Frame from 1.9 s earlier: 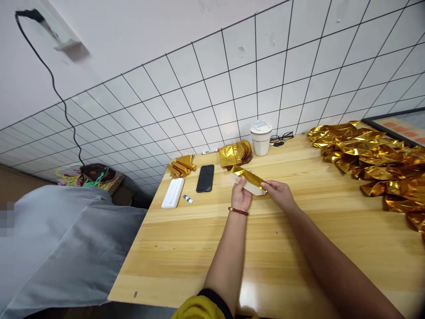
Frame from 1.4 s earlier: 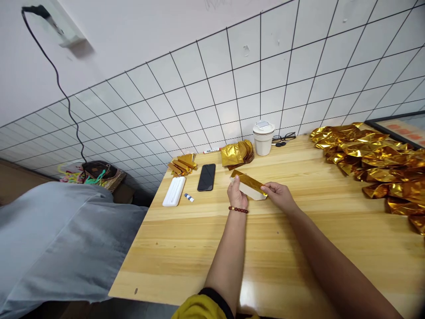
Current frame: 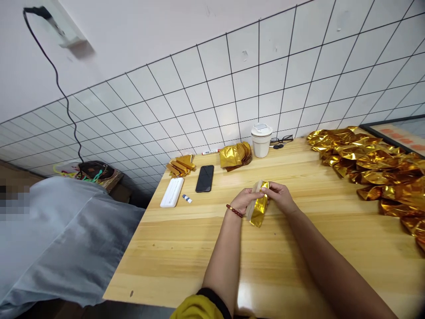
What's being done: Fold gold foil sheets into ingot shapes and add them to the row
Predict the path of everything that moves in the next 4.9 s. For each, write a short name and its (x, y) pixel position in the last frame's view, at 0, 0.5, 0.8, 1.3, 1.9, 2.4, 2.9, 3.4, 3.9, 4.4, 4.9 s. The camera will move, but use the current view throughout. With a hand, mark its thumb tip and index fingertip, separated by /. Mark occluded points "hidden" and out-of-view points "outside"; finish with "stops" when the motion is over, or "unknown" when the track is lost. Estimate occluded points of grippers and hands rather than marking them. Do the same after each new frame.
gold foil sheet: (258, 204) (261, 181) (259, 174) (254, 180) (252, 182) (252, 182) (250, 184) (254, 179) (248, 182) (249, 181) (255, 179)
left hand: (265, 194)/(265, 195) (250, 182)/(246, 180) (256, 182)/(254, 181) (248, 178)/(252, 176) (233, 180)/(236, 171) (247, 180)/(248, 176) (233, 179)/(235, 172) (249, 178)/(253, 178) (244, 179)/(245, 177) (233, 179)/(234, 175) (245, 178)/(249, 177)
right hand: (262, 189)/(262, 192) (278, 177)/(280, 176) (272, 179)/(276, 177) (266, 181)/(264, 185) (264, 183)/(261, 189) (264, 182)/(263, 185) (264, 182)/(263, 192) (268, 179)/(265, 182) (261, 185)/(262, 193) (263, 183)/(263, 180) (267, 179)/(268, 180)

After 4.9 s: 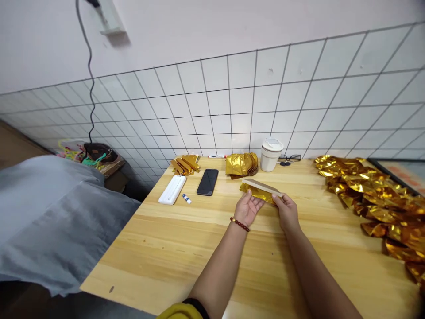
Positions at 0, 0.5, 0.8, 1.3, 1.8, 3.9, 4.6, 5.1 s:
gold foil sheet: (260, 191) (263, 193) (260, 198) (263, 226) (260, 225) (259, 201) (266, 209) (262, 215)
left hand: (251, 188)/(255, 188) (267, 197)/(267, 198) (265, 202)/(261, 198) (263, 229)/(259, 221) (265, 231)/(259, 221) (244, 203)/(249, 207) (255, 208)/(254, 205) (265, 219)/(260, 209)
right hand: (274, 194)/(273, 194) (274, 195)/(275, 193) (273, 201)/(274, 198) (276, 233)/(274, 223) (271, 235)/(271, 221) unknown

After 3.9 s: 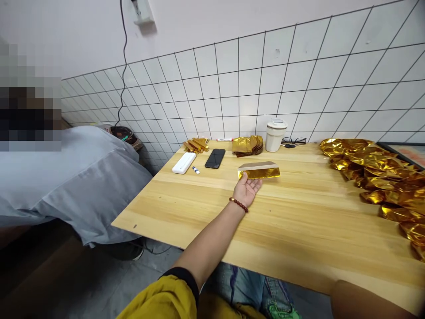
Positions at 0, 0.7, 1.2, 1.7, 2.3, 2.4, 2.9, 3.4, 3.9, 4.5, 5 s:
gold foil sheet: (259, 170) (265, 176) (261, 180) (261, 179) (259, 180) (260, 177) (259, 177) (257, 178) (257, 177) (261, 177) (274, 178)
left hand: (246, 172)/(250, 176) (255, 174)/(255, 173) (263, 181)/(259, 176) (252, 173)/(253, 174) (235, 170)/(249, 169) (238, 169)/(253, 170) (265, 180)/(265, 178) (266, 181)/(263, 180) (266, 182)/(263, 181) (275, 190)/(272, 188) (269, 182)/(265, 183)

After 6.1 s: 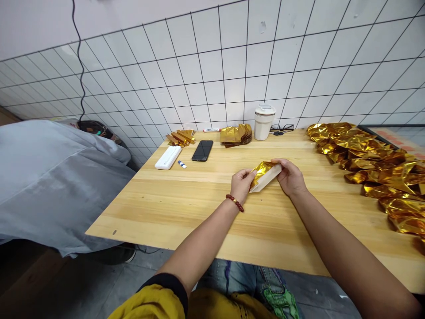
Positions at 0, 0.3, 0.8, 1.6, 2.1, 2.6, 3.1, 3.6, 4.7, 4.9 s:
gold foil sheet: (265, 175) (263, 176) (261, 172) (256, 169) (256, 169) (255, 167) (259, 164) (256, 164) (247, 168) (247, 168)
left hand: (260, 171)/(257, 173) (259, 170)/(256, 172) (255, 168)/(253, 170) (249, 171)/(246, 167) (245, 170)/(244, 165) (244, 166)/(241, 163) (244, 165)/(240, 164) (250, 167)/(243, 163) (265, 176)/(261, 176) (264, 174)/(261, 177)
right hand: (279, 161)/(273, 161) (270, 165)/(272, 159) (267, 168)/(271, 165) (263, 172)/(270, 168) (264, 171)/(270, 167) (267, 168)/(269, 168) (266, 172)/(267, 164) (268, 166)/(269, 167) (261, 175)/(263, 183) (262, 174)/(263, 184)

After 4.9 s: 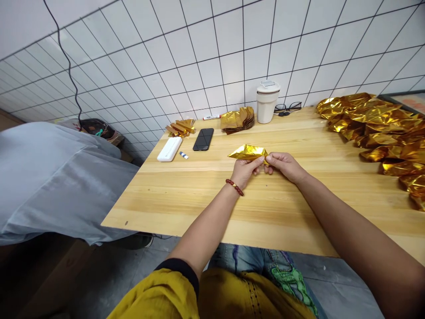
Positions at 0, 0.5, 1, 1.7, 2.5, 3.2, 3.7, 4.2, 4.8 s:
gold foil sheet: (250, 153) (255, 154) (255, 154) (254, 152) (251, 155) (265, 156) (262, 152) (264, 158) (264, 157)
left hand: (268, 158)/(265, 162) (252, 147)/(257, 158) (243, 143)/(250, 152) (242, 144)/(245, 150) (234, 144)/(239, 152) (263, 153)/(263, 162) (263, 155)/(261, 148) (266, 156)/(263, 163) (261, 152)/(257, 166)
right hand: (266, 159)/(267, 168) (264, 161)/(270, 172) (264, 160)/(270, 172) (263, 159)/(268, 169) (261, 162)/(266, 165) (272, 153)/(268, 146) (263, 166)/(265, 154) (264, 164)/(264, 156) (262, 168)/(260, 149)

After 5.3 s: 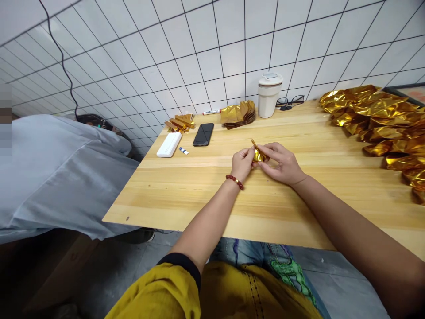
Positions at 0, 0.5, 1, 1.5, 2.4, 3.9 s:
gold foil sheet: (258, 154) (261, 157) (258, 155) (257, 145) (259, 148) (262, 145)
left hand: (257, 145)/(256, 158) (262, 148)/(260, 160) (260, 145)/(261, 156) (249, 140)/(253, 134) (249, 144)/(249, 147) (249, 145)/(249, 141)
right hand: (261, 162)/(255, 147) (261, 157)/(263, 149) (268, 149)/(265, 150) (276, 141)/(266, 142) (271, 147)/(277, 138) (275, 143)/(279, 136)

